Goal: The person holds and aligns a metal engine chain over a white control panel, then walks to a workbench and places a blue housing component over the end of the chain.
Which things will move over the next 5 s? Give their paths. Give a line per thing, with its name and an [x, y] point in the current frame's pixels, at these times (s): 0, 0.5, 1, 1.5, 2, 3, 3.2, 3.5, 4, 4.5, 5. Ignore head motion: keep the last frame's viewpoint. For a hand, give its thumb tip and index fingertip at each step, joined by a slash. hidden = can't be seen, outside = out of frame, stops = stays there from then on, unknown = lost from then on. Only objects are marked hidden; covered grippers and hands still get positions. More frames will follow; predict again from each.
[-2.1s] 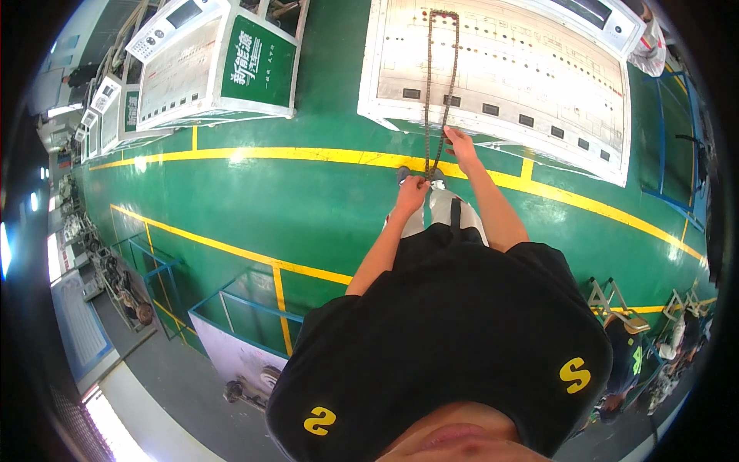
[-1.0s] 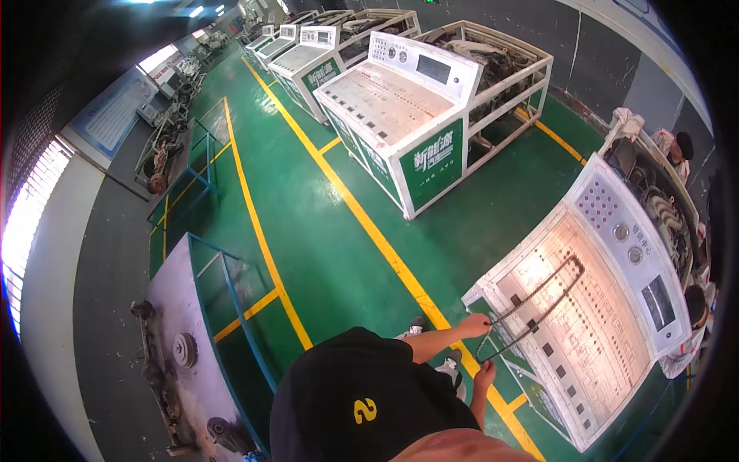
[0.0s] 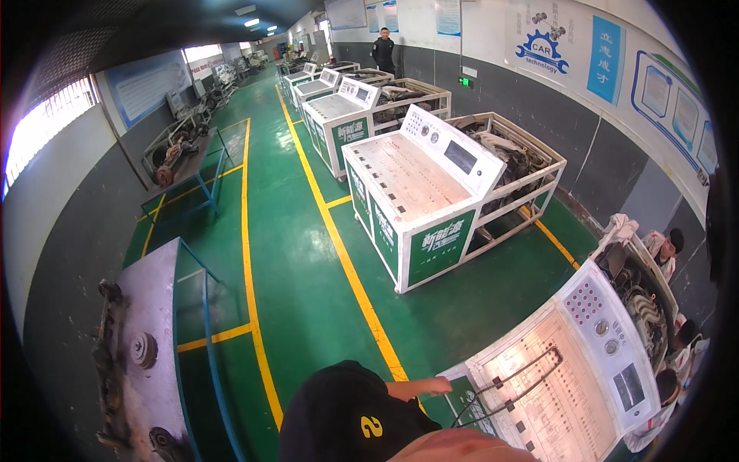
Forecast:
metal engine chain loop: [506, 392] [508, 392] [507, 392] [507, 390] [508, 392] [520, 387] [529, 396] [539, 403] [560, 388] [532, 382] [517, 397]
left hand: [452, 390]/[445, 393] [426, 370]/[422, 376] [426, 368]/[421, 374] [429, 369]/[424, 374] [430, 372]/[423, 377] [503, 400]/[502, 413] [522, 398]/[517, 408] [551, 391]/[546, 396] [585, 369]/[580, 380] [551, 387]/[540, 399] [520, 399]/[512, 408]
right hand: [449, 428]/[446, 430] [454, 419]/[457, 419] [455, 419]/[461, 416] [451, 427]/[461, 422] [456, 429]/[461, 428] [496, 427]/[492, 430] [510, 431]/[508, 436] [516, 426]/[516, 430] [530, 424]/[532, 424] [506, 398]/[521, 387] [516, 402]/[521, 402]

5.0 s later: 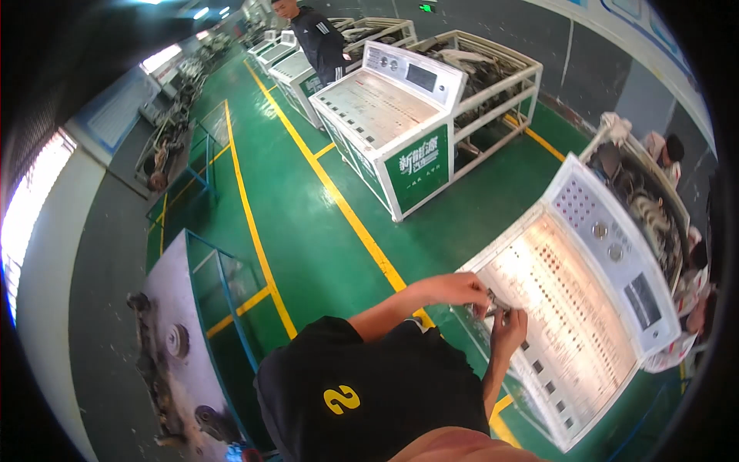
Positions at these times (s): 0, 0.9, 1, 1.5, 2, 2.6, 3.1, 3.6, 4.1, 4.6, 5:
metal engine chain loop: [494, 304] [502, 339] [504, 346] [512, 374] [480, 374] [484, 361] [486, 359] [484, 357] [463, 366] [398, 403] [319, 421]
left hand: [487, 304]/[483, 315] [493, 346]/[518, 334] [492, 354]/[515, 350] [493, 365]/[502, 368] [468, 351]/[472, 358] [470, 352]/[476, 357] [473, 353]/[478, 356] [470, 355]/[476, 355] [450, 363]/[455, 364] [382, 401]/[391, 399] [306, 419]/[311, 420]
right hand: [501, 312]/[508, 312] [504, 351]/[522, 343] [508, 361]/[526, 352] [512, 392]/[525, 395] [474, 390]/[480, 397] [458, 374]/[458, 380] [462, 365]/[464, 374] [460, 343]/[461, 356] [447, 342]/[449, 359] [384, 379]/[389, 392] [313, 399]/[318, 411]

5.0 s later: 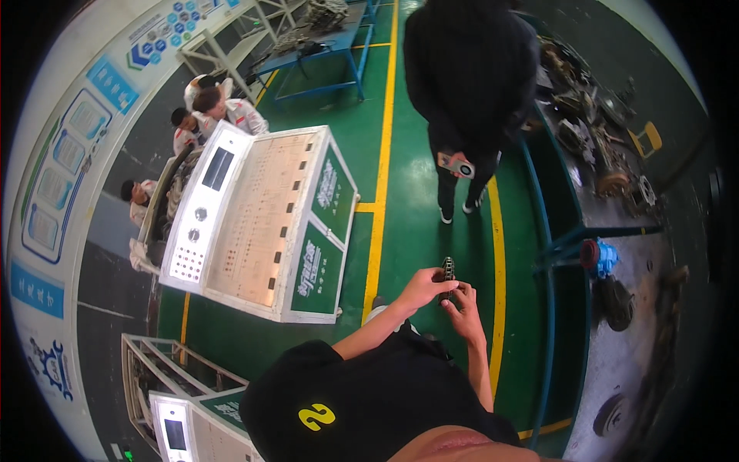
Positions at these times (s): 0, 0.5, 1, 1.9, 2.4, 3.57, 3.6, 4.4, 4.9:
metal engine chain loop: [448, 276] [529, 283] [598, 323] [622, 259] [604, 229] stops
left hand: [454, 284]/[455, 281] [534, 276]/[533, 283] [591, 274]/[587, 282] [608, 255]/[610, 247] [602, 227]/[605, 226] stops
right hand: [443, 304]/[447, 289] [527, 300]/[530, 301] [601, 328]/[595, 333] [624, 259]/[622, 265] [603, 235]/[604, 239] stops

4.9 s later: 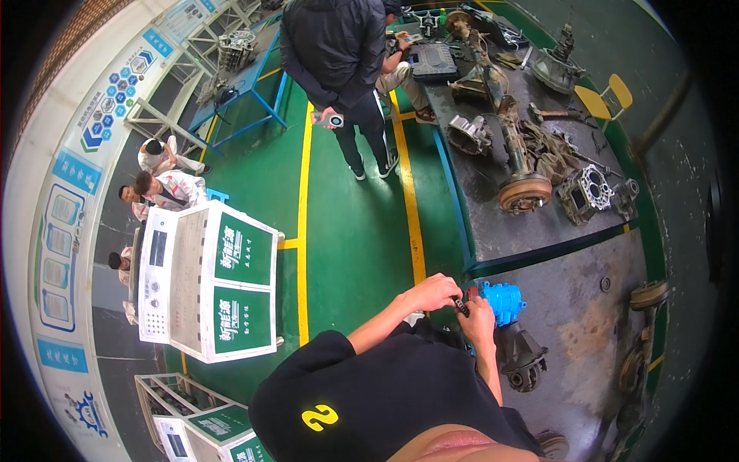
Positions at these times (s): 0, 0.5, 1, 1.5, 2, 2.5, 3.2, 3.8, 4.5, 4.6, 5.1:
metal engine chain loop: [461, 306] [462, 306] [463, 303] [463, 303] [473, 305] [468, 313] [464, 306] [469, 318] [482, 305] stops
left hand: [455, 306]/[460, 298] [456, 305]/[459, 298] [458, 301]/[463, 294] [458, 296]/[464, 291] [474, 287]/[483, 284] [479, 299]/[487, 299] [477, 290]/[489, 289] [471, 310]/[476, 311] [472, 303]/[472, 297] [473, 307]/[474, 301] [474, 301]/[474, 294]
right hand: [460, 312]/[468, 310] [461, 311]/[468, 311] [463, 309]/[469, 310] [464, 316]/[472, 315] [470, 329]/[478, 330] [466, 336]/[470, 337] [459, 346]/[463, 343] [465, 326]/[474, 314] [473, 307]/[480, 301] stops

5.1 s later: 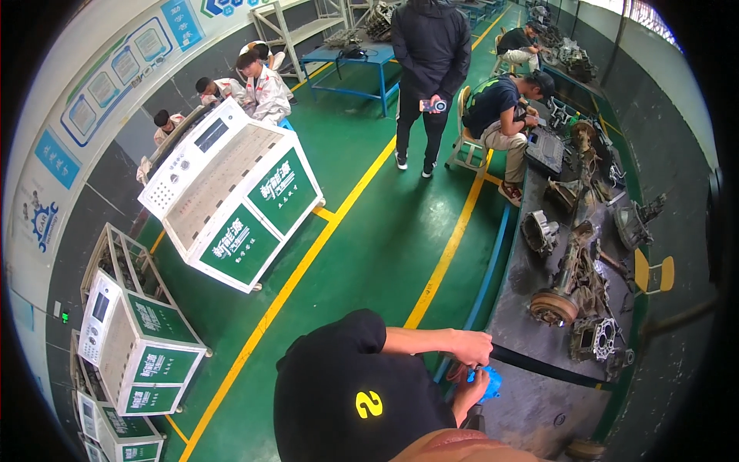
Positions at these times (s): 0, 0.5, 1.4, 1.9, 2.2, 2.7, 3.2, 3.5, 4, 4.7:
metal engine chain loop: [472, 373] [468, 379] [456, 374] [457, 365] [454, 368] [455, 368] [461, 366] [459, 369] [466, 364] [470, 354]
left hand: [473, 368]/[476, 362] [472, 368]/[475, 363] [459, 363]/[462, 362] [466, 353]/[466, 354] [456, 341]/[460, 339] [359, 315]/[358, 313] [351, 316]/[352, 315] [336, 320]/[335, 320] [330, 329]/[328, 327] [303, 340]/[304, 338]
right hand: [467, 371]/[475, 371] [463, 377]/[470, 375] [452, 390]/[455, 394] [454, 379]/[456, 383] [450, 389]/[451, 393] [440, 397]/[441, 398] [455, 374]/[464, 380] [448, 381]/[454, 387] [458, 366]/[464, 375] [458, 359]/[469, 365]

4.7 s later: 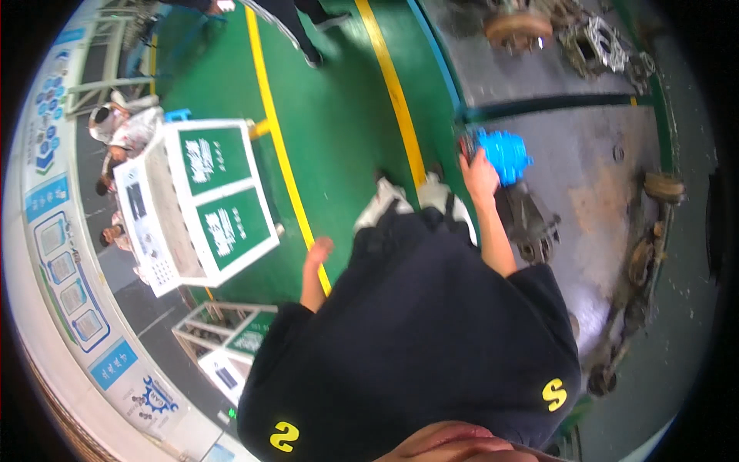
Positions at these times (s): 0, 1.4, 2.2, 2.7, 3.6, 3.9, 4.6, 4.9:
metal engine chain loop: [466, 147] [448, 181] [448, 181] [448, 181] [455, 158] [461, 157] [469, 159] [472, 164]
left hand: [330, 245]/[331, 241] [334, 214]/[333, 212] [336, 230]/[337, 230] [348, 236]/[351, 237] [332, 228]/[336, 228] [333, 233]/[335, 230] [324, 227]/[326, 224] [311, 221]/[313, 221]
right hand: [463, 157]/[481, 154] [478, 201]/[490, 201] [479, 187]/[494, 183] [496, 145]/[506, 136] [473, 155]/[479, 151] [475, 160]/[487, 160] [472, 169]/[485, 169] [471, 195]/[487, 195]

